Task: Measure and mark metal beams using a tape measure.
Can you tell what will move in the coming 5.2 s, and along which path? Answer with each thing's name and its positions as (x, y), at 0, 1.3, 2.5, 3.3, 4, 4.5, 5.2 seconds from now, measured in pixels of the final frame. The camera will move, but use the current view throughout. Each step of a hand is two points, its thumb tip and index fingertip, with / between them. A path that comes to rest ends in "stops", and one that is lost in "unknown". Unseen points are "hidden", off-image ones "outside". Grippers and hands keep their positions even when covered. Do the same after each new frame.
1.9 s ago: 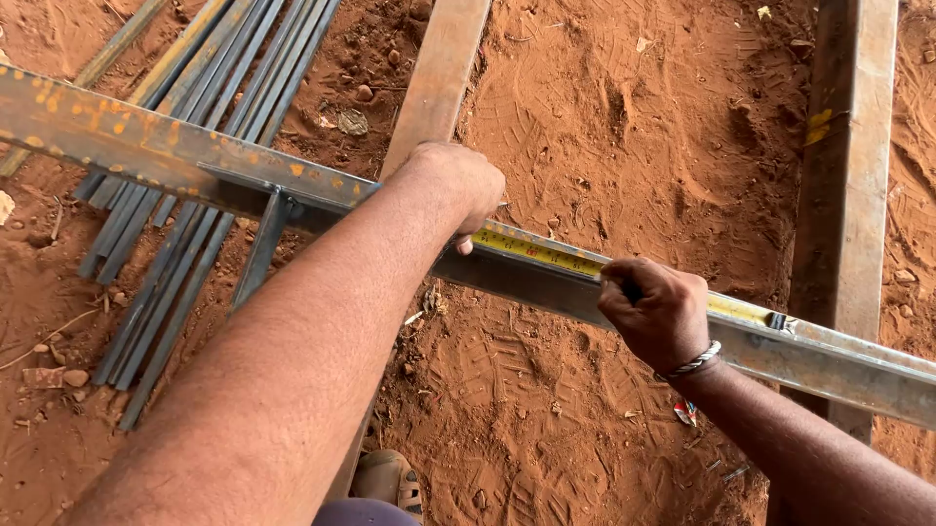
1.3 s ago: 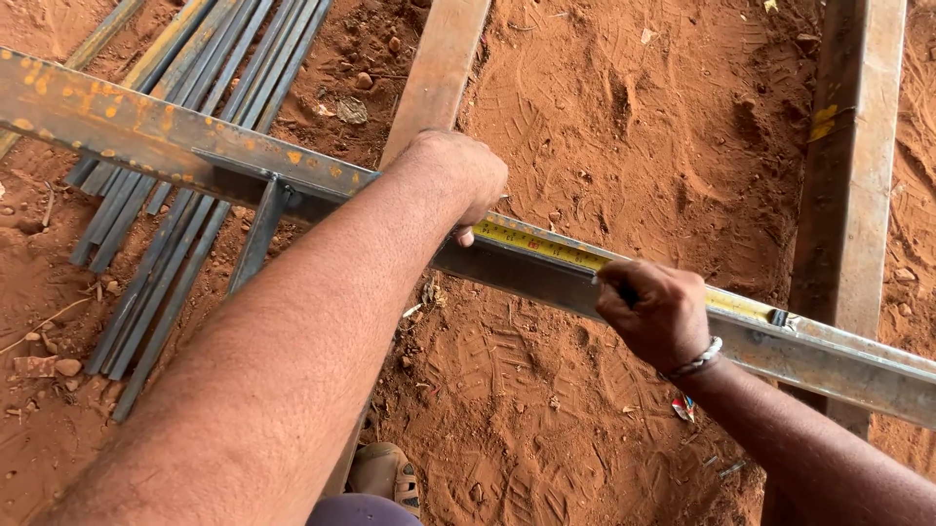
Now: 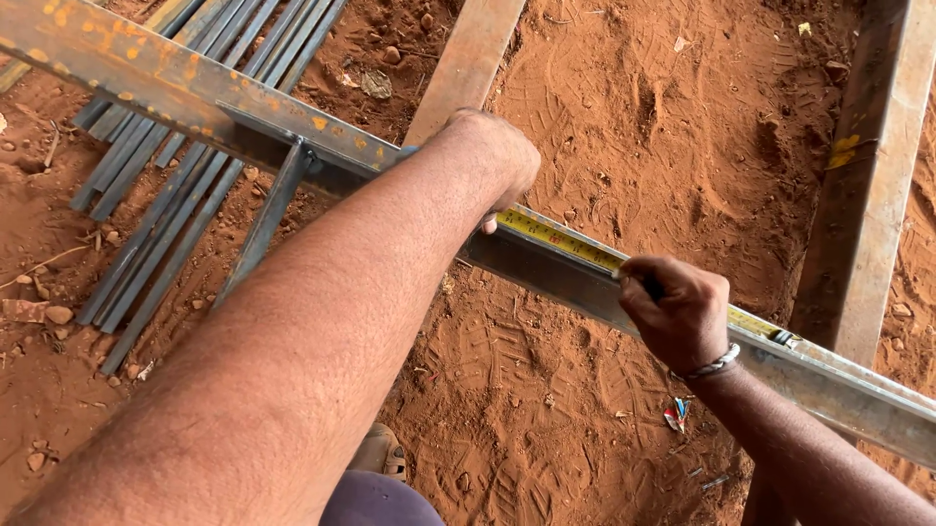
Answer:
blue tape measure with yellow blade: (544, 234) (438, 190) (471, 198) (466, 193) (457, 198) (459, 200) (451, 198)
small dark marking scriber: (645, 283) (624, 221) (621, 239) (600, 251) (554, 253) (554, 253) (544, 259)
left hand: (480, 221)/(488, 202) (382, 201)/(377, 173) (418, 188)/(405, 173) (413, 173)/(410, 170) (398, 168)/(402, 166) (395, 178)/(404, 166) (390, 175)/(400, 163)
right hand: (629, 271)/(626, 269) (599, 234)/(598, 229) (606, 243)/(606, 233) (576, 233)/(576, 222) (542, 238)/(542, 236) (537, 238)/(539, 238) (533, 240)/(536, 244)

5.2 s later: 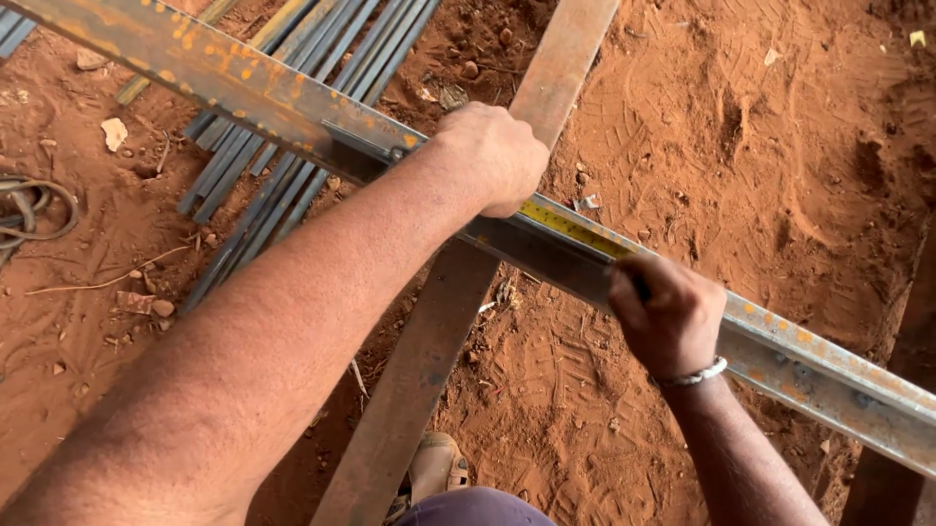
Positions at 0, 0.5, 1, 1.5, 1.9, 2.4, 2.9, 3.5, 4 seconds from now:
blue tape measure with yellow blade: (544, 216) (549, 217) (549, 215) (539, 217) (538, 217) (579, 224) (612, 331) (633, 291) (629, 290)
left hand: (487, 193)/(495, 180) (490, 189)/(489, 177) (485, 188)/(488, 181) (480, 190)/(478, 190) (470, 190)/(474, 186) (592, 266)/(584, 268) (539, 270)/(548, 299) (575, 256)/(590, 282) (576, 258)/(589, 282)
right hand: (624, 261)/(626, 265) (603, 298)/(610, 289) (611, 354)/(611, 327) (676, 340)/(691, 331) (650, 386)/(648, 369) (670, 283)/(650, 251) (678, 369)/(680, 388) (712, 329)/(732, 345) (704, 327)/(725, 340)

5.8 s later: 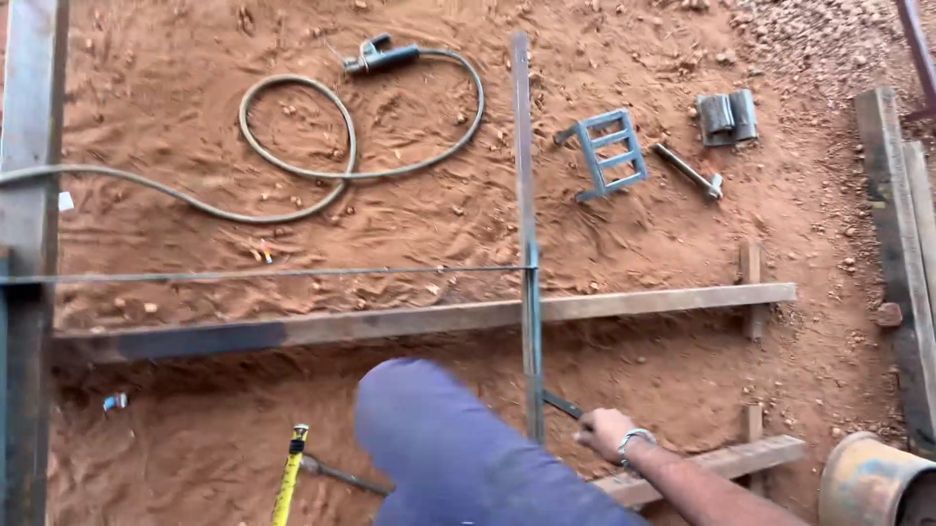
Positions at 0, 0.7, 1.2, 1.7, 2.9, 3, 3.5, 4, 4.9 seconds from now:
blue tape measure with yellow blade: hidden hidden (689, 448) (747, 432) (539, 369) (538, 366) (538, 366) (540, 364) (557, 367)
right hand: (576, 443)/(585, 440) (708, 338)/(725, 340) (745, 371)/(726, 357) (737, 299)/(728, 294) (530, 268)/(526, 264) (530, 268)/(526, 265) (529, 267)/(525, 264) (532, 267)/(528, 266) (537, 269)/(533, 268)

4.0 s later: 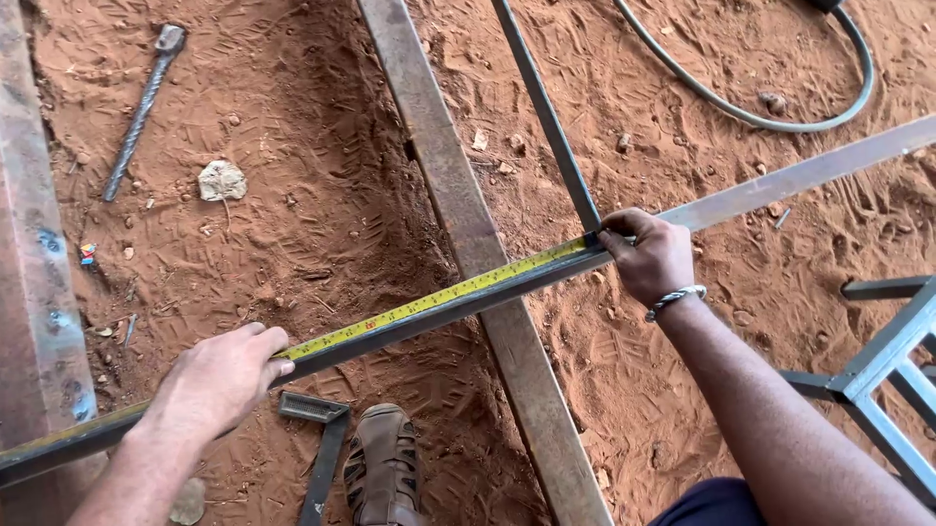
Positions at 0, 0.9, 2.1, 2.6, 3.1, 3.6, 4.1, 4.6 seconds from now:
blue tape measure with yellow blade: (395, 314) (396, 350) (447, 302) (455, 298) (456, 300) (456, 298) (450, 297) (430, 295)
small dark marking scriber: hidden hidden hidden hidden (657, 248) (671, 251) (607, 272) (465, 299)
left hand: (288, 366)/(276, 358) (237, 455)/(268, 435) (363, 345)/(345, 341) (366, 340)/(353, 334) (362, 340)/(356, 334) (369, 340)/(360, 334) (354, 337)/(353, 336) (356, 326)/(347, 328)
right hand: (604, 232)/(603, 223) (606, 238)/(605, 230) (609, 238)/(609, 226) (621, 240)/(622, 225) (649, 258)/(638, 234) (659, 257)/(657, 239) (582, 284)/(588, 274) (456, 302)/(450, 288)

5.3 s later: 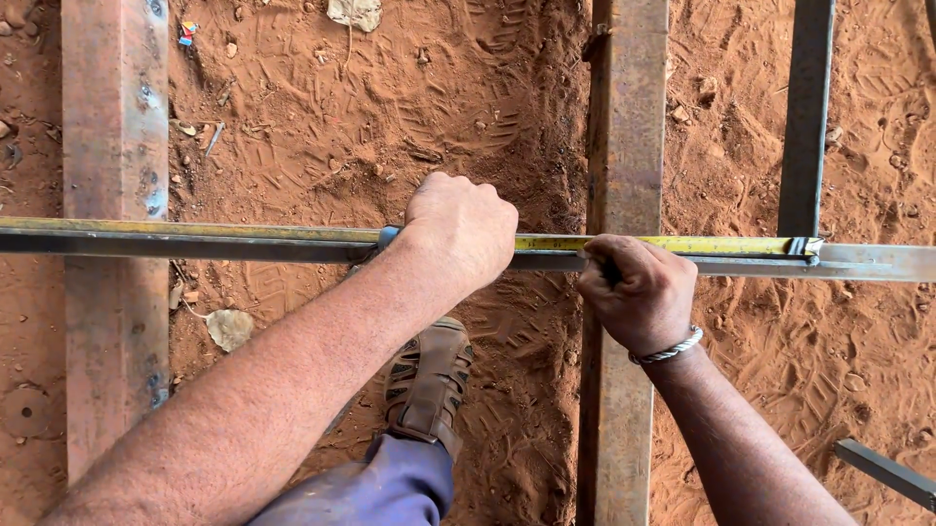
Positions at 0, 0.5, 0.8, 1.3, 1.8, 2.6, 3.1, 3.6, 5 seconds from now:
blue tape measure with yellow blade: (563, 243) (559, 242) (556, 241) (559, 240) (558, 241) (552, 224) (426, 229) stops
small dark marking scriber: (607, 267) (604, 264) (604, 264) (604, 266) (602, 263) (591, 227) (584, 205) (584, 206) (595, 214)
left hand: (489, 245)/(479, 242) (485, 251)/(470, 246) (484, 251)/(471, 243) (483, 257)/(464, 246) (484, 250)/(466, 242) (434, 247)/(403, 230) (393, 253)/(367, 242) (386, 250)/(365, 231) (376, 244)/(351, 229)
right hand: (594, 259)/(594, 248) (589, 253)/(591, 245) (587, 254)/(589, 244) (590, 251)/(589, 246) (588, 250)/(588, 244) (756, 213)/(760, 207) (574, 216)/(575, 204) (571, 217)/(572, 204) (574, 209)/(578, 201)

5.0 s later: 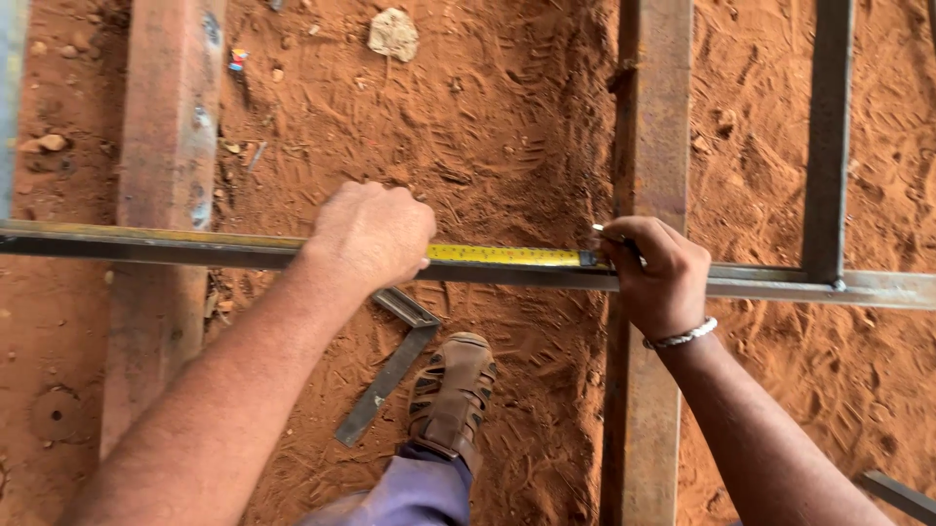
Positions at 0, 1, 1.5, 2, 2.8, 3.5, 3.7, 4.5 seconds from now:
blue tape measure with yellow blade: (468, 254) (458, 259) (457, 260) (458, 260) (454, 257) (457, 257) (451, 249) (296, 353)
small dark marking scriber: (622, 243) (534, 280) (533, 285) (530, 281) (530, 274) (537, 289) hidden hidden
left hand: (416, 264)/(393, 250) (399, 253)/(393, 252) (403, 254)/(398, 249) (401, 258)/(394, 250) (400, 257)/(396, 250) (397, 251)/(387, 250) (396, 260)/(381, 255) (131, 427)/(176, 399)
right hand: (601, 237)/(606, 230) (517, 267)/(515, 260) (519, 269)/(519, 269) (514, 272)/(513, 266) (514, 263)/(513, 261) (525, 278)/(522, 271) (599, 231)/(600, 223) (660, 259)/(655, 236)

